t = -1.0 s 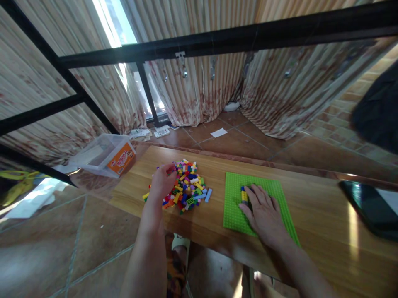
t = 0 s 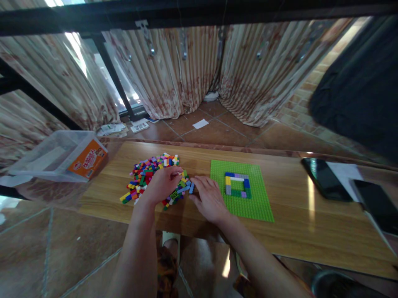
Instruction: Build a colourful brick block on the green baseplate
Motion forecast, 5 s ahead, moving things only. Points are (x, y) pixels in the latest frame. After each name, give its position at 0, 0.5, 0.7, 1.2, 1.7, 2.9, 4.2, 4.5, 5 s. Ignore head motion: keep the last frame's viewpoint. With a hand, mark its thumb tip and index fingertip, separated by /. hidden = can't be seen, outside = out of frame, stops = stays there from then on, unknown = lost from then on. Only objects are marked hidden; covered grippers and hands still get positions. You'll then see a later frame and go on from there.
long light blue brick: (192, 188) (217, 175) (241, 170) (248, 178) (236, 179) stops
left hand: (182, 176)/(185, 173) (188, 175)/(192, 173) (200, 180)/(205, 178) (225, 190)/(229, 185) (224, 191)/(229, 180) (233, 195)/(232, 180) (224, 188)/(226, 175) (182, 164)/(184, 159) (172, 162)/(173, 158)
right hand: (193, 195)/(189, 180) (216, 178)/(214, 172) (240, 173)/(241, 165) (247, 180)/(245, 174) (242, 182)/(235, 179) (245, 179)/(242, 175) (251, 174)/(247, 173) (240, 175)/(236, 174) (198, 193)/(189, 192)

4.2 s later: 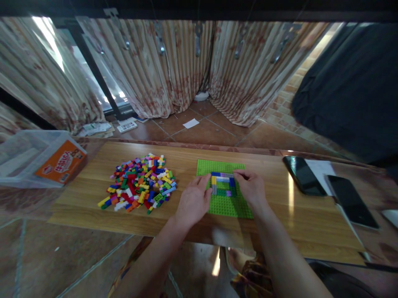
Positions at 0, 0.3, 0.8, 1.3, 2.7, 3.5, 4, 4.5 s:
long light blue brick: (169, 191) (169, 191) (169, 191) (169, 194) (230, 178) (222, 181) stops
left hand: (209, 189)/(211, 176) (165, 165)/(167, 160) (154, 164)/(156, 159) (151, 167)/(155, 163) (208, 183)/(211, 176) (211, 188)/(215, 177) (216, 191)/(218, 179) (218, 194)/(218, 180)
right hand: (236, 173)/(232, 173) (224, 175)/(221, 174) (182, 195)/(174, 194) (174, 193)/(171, 192) (237, 179)/(234, 179) (228, 180)/(226, 180) stops

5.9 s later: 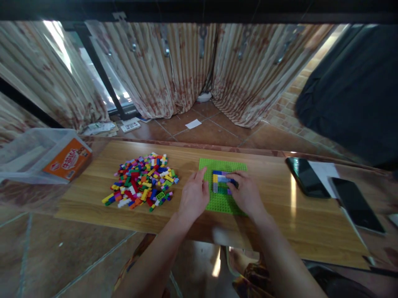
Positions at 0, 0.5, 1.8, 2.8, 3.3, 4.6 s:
small lime green brick: hidden (170, 176) (172, 181) (207, 176) (181, 188) hidden
left hand: (205, 183)/(208, 169) (130, 156)/(129, 150) (148, 162)/(149, 158) (193, 178)/(199, 175) (150, 175)/(156, 169) (131, 180)/(137, 172)
right hand: (229, 181)/(224, 178) (203, 189)/(199, 187) (177, 190)/(170, 183) (202, 183)/(203, 177) (179, 192)/(179, 183) (189, 188)/(189, 186)

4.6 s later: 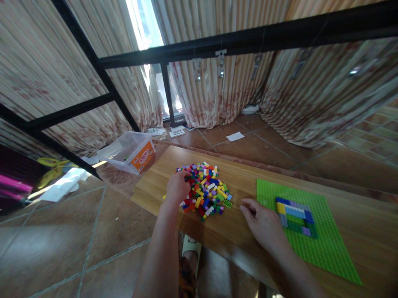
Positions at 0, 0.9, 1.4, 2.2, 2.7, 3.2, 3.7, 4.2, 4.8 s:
dark green brick: hidden (245, 193) (241, 194) (249, 209) (249, 209) (248, 208) (248, 208) (248, 207) (245, 205)
small red brick: hidden (248, 190) (268, 196) (291, 211) (291, 212) (289, 214) (289, 215) (290, 216) (291, 219)
left hand: (186, 183)/(191, 176) (242, 199)/(248, 194) (237, 198)/(244, 194) (244, 209)/(247, 209) (244, 209)/(248, 210) (244, 209)/(247, 209) (245, 209)/(247, 208) (245, 208)/(246, 210) (247, 205)/(253, 196)
right hand: (243, 206)/(241, 204) (248, 194)/(243, 187) (266, 198)/(262, 193) (289, 212)/(289, 212) (290, 213)/(287, 213) (291, 214)/(288, 214) (292, 216)/(286, 214) (293, 217)/(287, 216) (294, 220)/(289, 220)

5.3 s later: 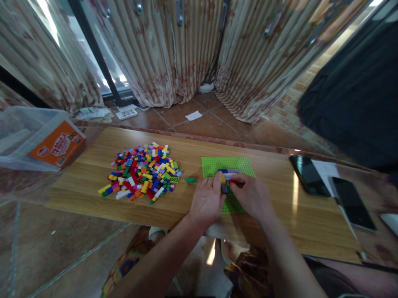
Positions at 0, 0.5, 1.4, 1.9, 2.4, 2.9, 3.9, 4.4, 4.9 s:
left hand: (223, 195)/(221, 173) (224, 193)/(220, 173) (228, 193)/(226, 185) (226, 194)/(226, 184) (226, 196)/(226, 185) (227, 198)/(230, 183) (227, 193)/(229, 181) (194, 173)/(202, 159) (185, 183)/(195, 171)
right hand: (233, 182)/(229, 180) (229, 183)/(226, 185) (230, 178)/(227, 183) (231, 177)/(227, 180) (229, 179)/(227, 183) (243, 173)/(238, 177) (245, 178)/(242, 178) (239, 178)/(238, 176) (239, 175)/(236, 175)

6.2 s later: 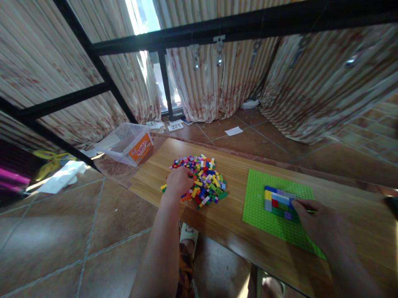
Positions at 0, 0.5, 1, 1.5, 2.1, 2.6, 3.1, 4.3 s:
small lime green brick: hidden hidden (310, 210) (290, 203) (261, 192) (259, 194) (259, 192) hidden
small orange brick: hidden hidden (191, 171) (209, 172) (253, 191) (251, 193) (251, 190) (254, 193)
small pink brick: hidden hidden hidden (213, 171) (267, 194) (263, 207) (259, 200) (264, 211)
left hand: (192, 180)/(193, 177) (193, 177)/(193, 177) (190, 172)/(191, 172) (210, 175)/(212, 169) (259, 198)/(259, 193) (260, 199)/(259, 200) (256, 193)/(257, 191) (261, 200)/(257, 195)
right hand: (293, 202)/(293, 205) (292, 202)/(292, 205) (292, 200)/(293, 203) (291, 194)/(286, 193) (260, 199)/(261, 191) (261, 199)/(260, 196) (265, 193)/(260, 189) (259, 195)/(255, 195)

